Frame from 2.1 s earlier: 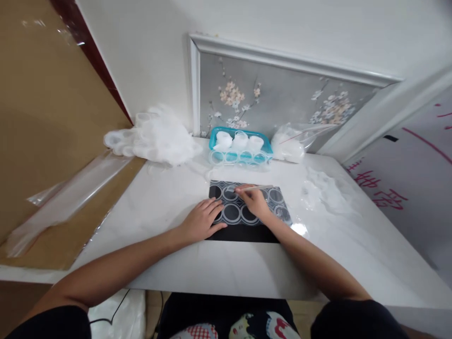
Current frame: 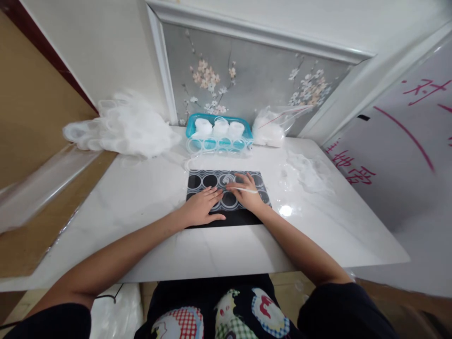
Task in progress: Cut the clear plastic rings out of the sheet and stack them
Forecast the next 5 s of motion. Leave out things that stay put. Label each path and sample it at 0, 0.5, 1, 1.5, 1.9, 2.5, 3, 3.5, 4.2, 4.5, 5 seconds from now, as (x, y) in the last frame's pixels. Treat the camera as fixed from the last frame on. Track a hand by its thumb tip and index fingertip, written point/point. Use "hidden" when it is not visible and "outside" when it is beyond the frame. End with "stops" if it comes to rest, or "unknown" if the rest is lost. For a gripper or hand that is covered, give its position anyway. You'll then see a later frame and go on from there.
white craft knife: (242, 189) (267, 178) (267, 181) (259, 178) (282, 171) (276, 177) (291, 164) (287, 199) (270, 209) (298, 184) (272, 200)
left hand: (225, 218)/(225, 196) (246, 206)/(240, 191) (245, 209)/(243, 193) (245, 209)/(242, 192) (244, 211)/(242, 193) (244, 208)/(242, 192) (243, 208)/(242, 192) (248, 216)/(251, 202) (247, 217)/(252, 202) (248, 222)/(250, 204) (251, 228)/(246, 210)
right hand: (232, 182)/(227, 183) (250, 179)/(245, 183) (255, 175)/(250, 175) (246, 178)/(242, 181) (269, 171)/(262, 169) (261, 176)/(257, 183) (279, 165)/(273, 164) (266, 194)/(260, 196) (266, 197)/(260, 196) (284, 177)/(275, 177) (251, 198)/(245, 200)

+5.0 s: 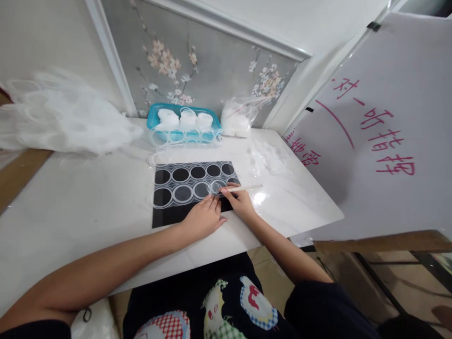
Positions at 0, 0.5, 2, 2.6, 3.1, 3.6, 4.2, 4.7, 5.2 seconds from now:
white craft knife: (242, 188) (231, 198) (245, 167) (210, 184) (210, 200) (268, 158) (240, 191) (195, 171) (180, 170)
left hand: (225, 219)/(220, 202) (224, 219)/(220, 203) (204, 233)/(205, 214) (201, 234)/(194, 214) (201, 232)/(192, 212) (197, 223)/(193, 214) (179, 183)/(175, 179) (166, 211)/(172, 207) (172, 215)/(167, 203)
right hand: (222, 189)/(218, 192) (228, 184)/(222, 185) (228, 160)/(221, 162) (188, 195)/(185, 201) (189, 203)/(184, 206) (252, 158)/(251, 163) (223, 195)/(218, 201) (176, 184)/(174, 183) (162, 185)/(163, 187)

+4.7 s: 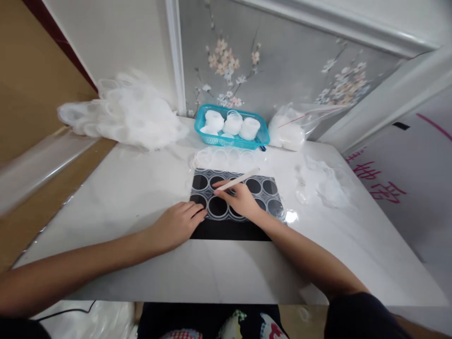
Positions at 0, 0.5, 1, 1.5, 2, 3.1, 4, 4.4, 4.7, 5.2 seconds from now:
white craft knife: (237, 181) (220, 176) (221, 176) (241, 150) (243, 181) (296, 144) (246, 200) (278, 181) (276, 186) (272, 192)
left hand: (199, 217)/(205, 214) (205, 225)/(202, 209) (205, 226)/(202, 207) (206, 221)/(203, 206) (214, 228)/(214, 205) (210, 234)/(211, 206) (230, 228)/(231, 202) (244, 212)/(240, 199) (250, 219)/(248, 200) (249, 219)/(248, 200)
right hand: (215, 191)/(212, 189) (200, 188)/(200, 190) (200, 187)/(200, 189) (227, 152)/(221, 155) (219, 187)/(217, 192) (258, 151)/(249, 152) (239, 187)/(234, 188) (261, 181)/(257, 186) (256, 188)/(252, 191) (254, 191)/(248, 192)

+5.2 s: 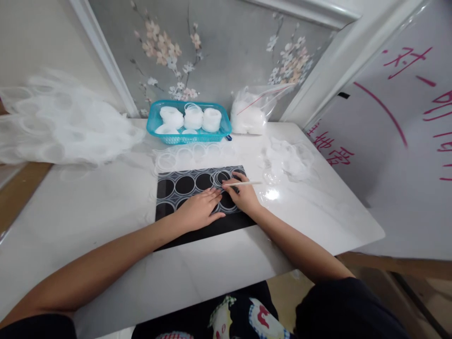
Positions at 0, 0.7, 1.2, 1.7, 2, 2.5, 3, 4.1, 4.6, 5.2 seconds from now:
white craft knife: (242, 184) (262, 175) (294, 147) (272, 200) (272, 200) (286, 184) (254, 203) (255, 185) (234, 202) (235, 205)
left hand: (224, 215)/(222, 197) (240, 209)/(237, 192) (240, 217)/(237, 193) (237, 234)/(238, 214) (238, 237)/(239, 215) (239, 254)/(238, 218) (230, 248)/(227, 219) (231, 245)/(230, 219) (229, 254)/(222, 224) (227, 251)/(220, 223)
right hand: (224, 187)/(219, 189) (242, 178)/(238, 181) (278, 154)/(269, 154) (250, 200)/(245, 203) (250, 201)/(245, 204) (270, 175)/(262, 176) (232, 206)/(228, 209) (254, 181)/(245, 180) (213, 211)/(210, 215) (214, 213)/(210, 215)

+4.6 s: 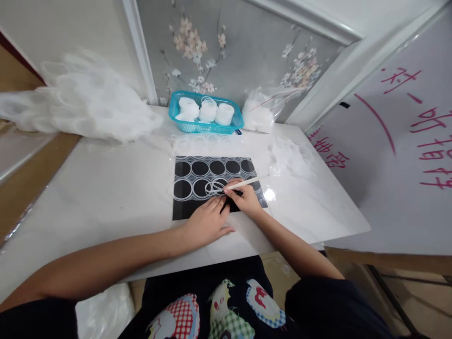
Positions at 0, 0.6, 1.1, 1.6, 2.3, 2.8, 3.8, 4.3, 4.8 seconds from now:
white craft knife: (242, 184) (243, 186) (263, 146) (233, 176) (226, 185) (253, 134) (208, 179) (259, 113) (242, 135)
bunch of clear plastic rings: hidden hidden hidden hidden hidden hidden hidden (228, 93) (213, 155)
left hand: (234, 229)/(229, 203) (233, 226)/(227, 203) (231, 232)/(226, 209) (201, 210)/(199, 196) (205, 219)/(202, 207) (207, 230)/(202, 209) (207, 229)/(203, 212) (204, 226)/(202, 213) (199, 145)/(198, 156)
right hand: (223, 190)/(220, 193) (224, 192)/(220, 194) (243, 145)/(235, 148) (213, 181)/(211, 186) (206, 194)/(203, 197) (223, 150)/(215, 154) (190, 195)/(187, 196) (228, 112)/(216, 117) (226, 139)/(225, 144)

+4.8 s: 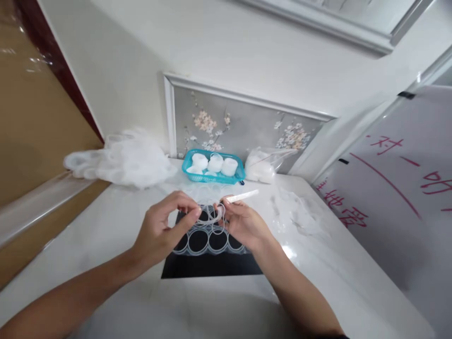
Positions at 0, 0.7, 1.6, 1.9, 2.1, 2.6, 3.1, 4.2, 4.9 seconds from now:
white craft knife: (239, 197) (268, 194) (277, 193) (271, 205) (270, 216) (257, 212) (301, 216) (303, 228) (293, 261)
bunch of clear plastic rings: (210, 215) (231, 206) (239, 203) (226, 207) (226, 201) (222, 195) (242, 195) (252, 219) (230, 221)
left hand: (197, 209)/(196, 217) (221, 203)/(236, 204) (245, 190)/(249, 195) (235, 181)/(241, 178) (229, 177)/(238, 178) (237, 194)/(230, 220) (246, 205)/(237, 231) (237, 229)/(245, 220) (242, 208)/(245, 199)
right hand: (223, 200)/(224, 202) (235, 200)/(231, 207) (242, 203)/(238, 205) (233, 218)/(227, 219) (228, 228)/(222, 229) (224, 223)/(223, 233) (280, 236)/(269, 231) (302, 262)/(282, 256) (246, 299)/(243, 299)

